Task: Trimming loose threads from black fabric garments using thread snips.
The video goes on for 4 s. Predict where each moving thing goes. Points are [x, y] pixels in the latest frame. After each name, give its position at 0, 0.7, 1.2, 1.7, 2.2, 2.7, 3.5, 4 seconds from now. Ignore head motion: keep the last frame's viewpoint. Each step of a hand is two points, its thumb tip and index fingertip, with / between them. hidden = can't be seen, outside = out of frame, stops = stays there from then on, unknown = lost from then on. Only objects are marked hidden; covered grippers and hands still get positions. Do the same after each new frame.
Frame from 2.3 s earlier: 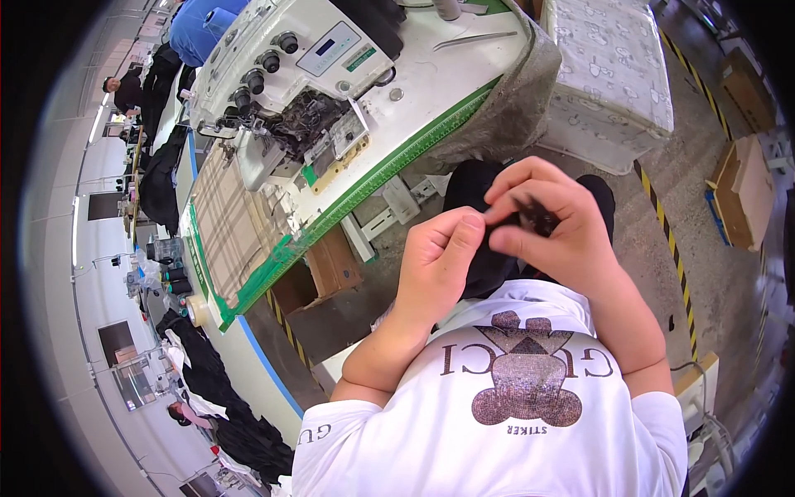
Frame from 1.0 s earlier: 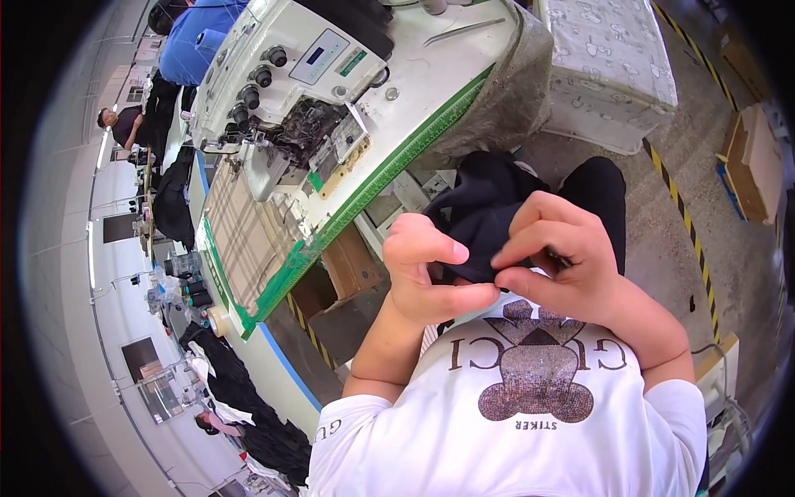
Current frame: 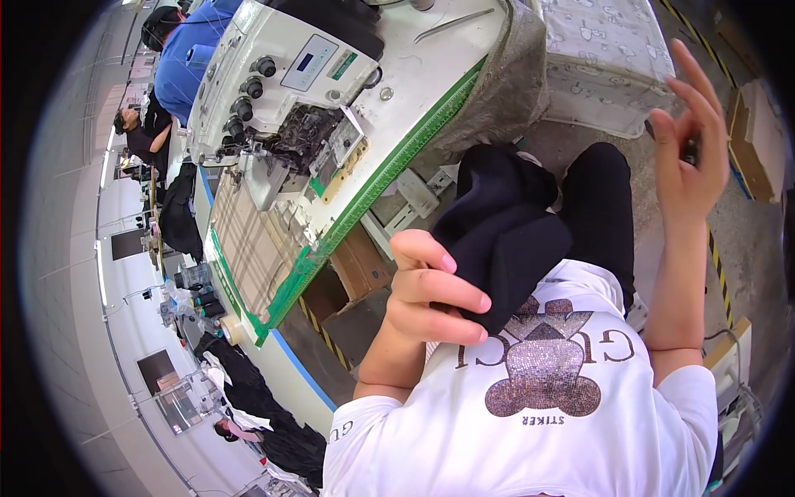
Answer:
black fabric garment: [499, 248] [496, 232] [488, 271] [461, 261] [472, 308] [441, 268] [463, 296] [465, 293]
black thread snips: [689, 152] [491, 266] [670, 207] [568, 226] [456, 245] [478, 235] [508, 223] [566, 188]
left hand: [482, 317]/[483, 332] [475, 348]/[465, 375] [425, 355]/[425, 364] [377, 352]/[385, 360] [402, 389]/[408, 391] [309, 344]/[327, 357] [353, 382]/[362, 395] [313, 365]/[316, 375]
right hand: [667, 105]/[672, 91] [471, 330]/[470, 311] [715, 149]/[715, 152] [739, 197]/[739, 202] [449, 242]/[461, 229] [751, 245]/[755, 246] [485, 237]/[500, 219] [544, 226]/[551, 226]

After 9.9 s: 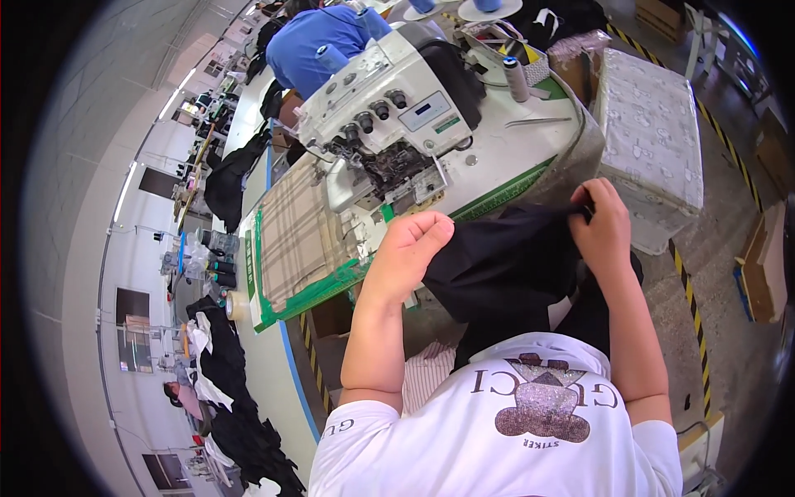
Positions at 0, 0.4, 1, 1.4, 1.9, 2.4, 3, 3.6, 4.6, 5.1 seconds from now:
black fabric garment: [503, 261] [496, 262] [507, 268] [528, 271] [506, 267] [524, 254] [538, 249] [533, 250] [552, 252] [553, 252]
black thread snips: [586, 211] [633, 208] [659, 230] [611, 245] [608, 305] [622, 293] [627, 299] [614, 297] [600, 290] [599, 289]
left hand: [447, 224]/[450, 237] [388, 232]/[409, 242] [359, 238]/[381, 234] [476, 281]/[472, 267] [556, 265]/[575, 284] [572, 284]/[578, 275] [581, 281]/[578, 265] [582, 282]/[578, 257] [583, 285]/[576, 249] [583, 284]/[573, 248]
right hand: [581, 212]/[585, 198] [623, 212]/[626, 205] [636, 243]/[638, 240] [593, 255]/[584, 240] [591, 285]/[577, 287] [594, 279]/[595, 278] [615, 303]/[613, 257] [600, 307]/[616, 249] [596, 304]/[606, 277] unknown

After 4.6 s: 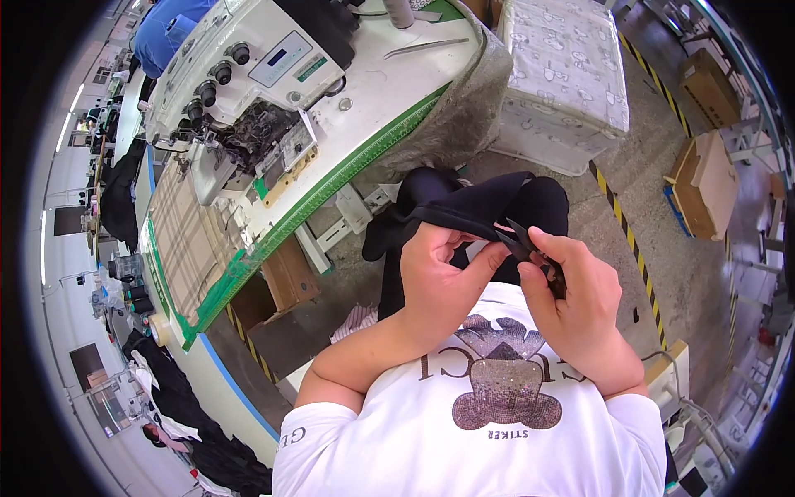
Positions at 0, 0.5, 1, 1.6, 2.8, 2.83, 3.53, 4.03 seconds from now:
black fabric garment: [457, 209] [458, 208] [458, 208] [459, 207] [519, 275] [524, 270] [503, 242] [498, 239]
black thread snips: [532, 252] [530, 250] [528, 248] [566, 242] [597, 206] [601, 195] [589, 245] [542, 244]
left hand: [507, 246]/[490, 200] [506, 245]/[485, 199] [506, 243]/[486, 197] [510, 249]/[489, 209] [523, 272]/[517, 251] [522, 273]/[512, 249] [494, 220]/[486, 225] [492, 204]/[480, 230]

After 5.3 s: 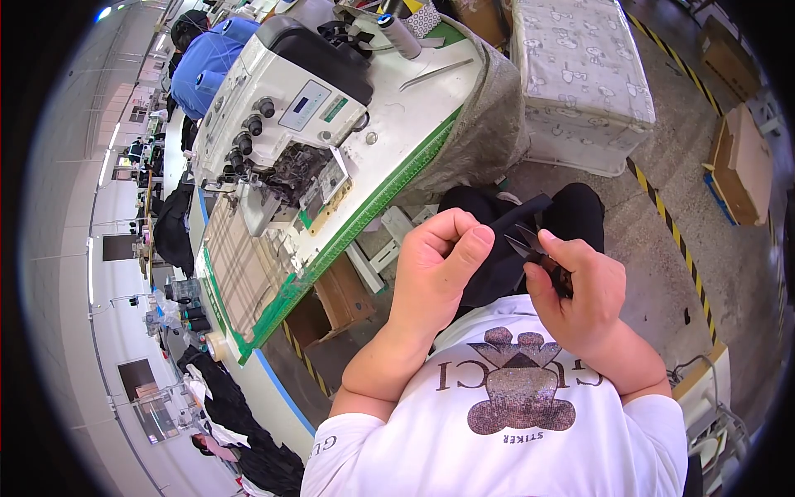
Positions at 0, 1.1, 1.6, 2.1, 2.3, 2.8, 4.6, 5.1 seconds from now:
left hand: [485, 227]/[479, 251] [493, 229]/[493, 242] stops

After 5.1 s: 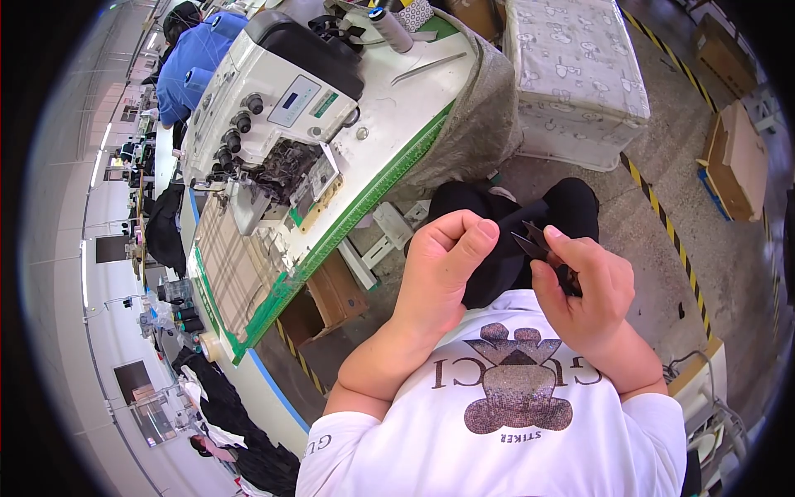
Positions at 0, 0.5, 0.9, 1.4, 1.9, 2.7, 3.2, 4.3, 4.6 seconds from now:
black fabric garment: [502, 258] [511, 260] [520, 259] [503, 259] [504, 259] [505, 259] [503, 259] [504, 260] [506, 265]
black thread snips: [544, 251] [556, 243] [555, 231] [548, 246] [546, 248] [547, 248] [545, 244] [543, 247] [548, 253]
left hand: [491, 220]/[486, 247] [502, 229]/[497, 250] [507, 228]/[500, 252] [492, 222]/[482, 250] [492, 223]/[483, 249] [494, 224]/[486, 245] [489, 225]/[480, 251] [489, 224]/[482, 249] [495, 227]/[486, 254]
right hand: [541, 262]/[552, 230] [548, 256]/[564, 226] [570, 252]/[582, 218] [539, 257]/[554, 228] [537, 261]/[549, 230] [535, 257]/[548, 231] [537, 255]/[547, 230] [534, 257]/[546, 231] [538, 268]/[546, 236]

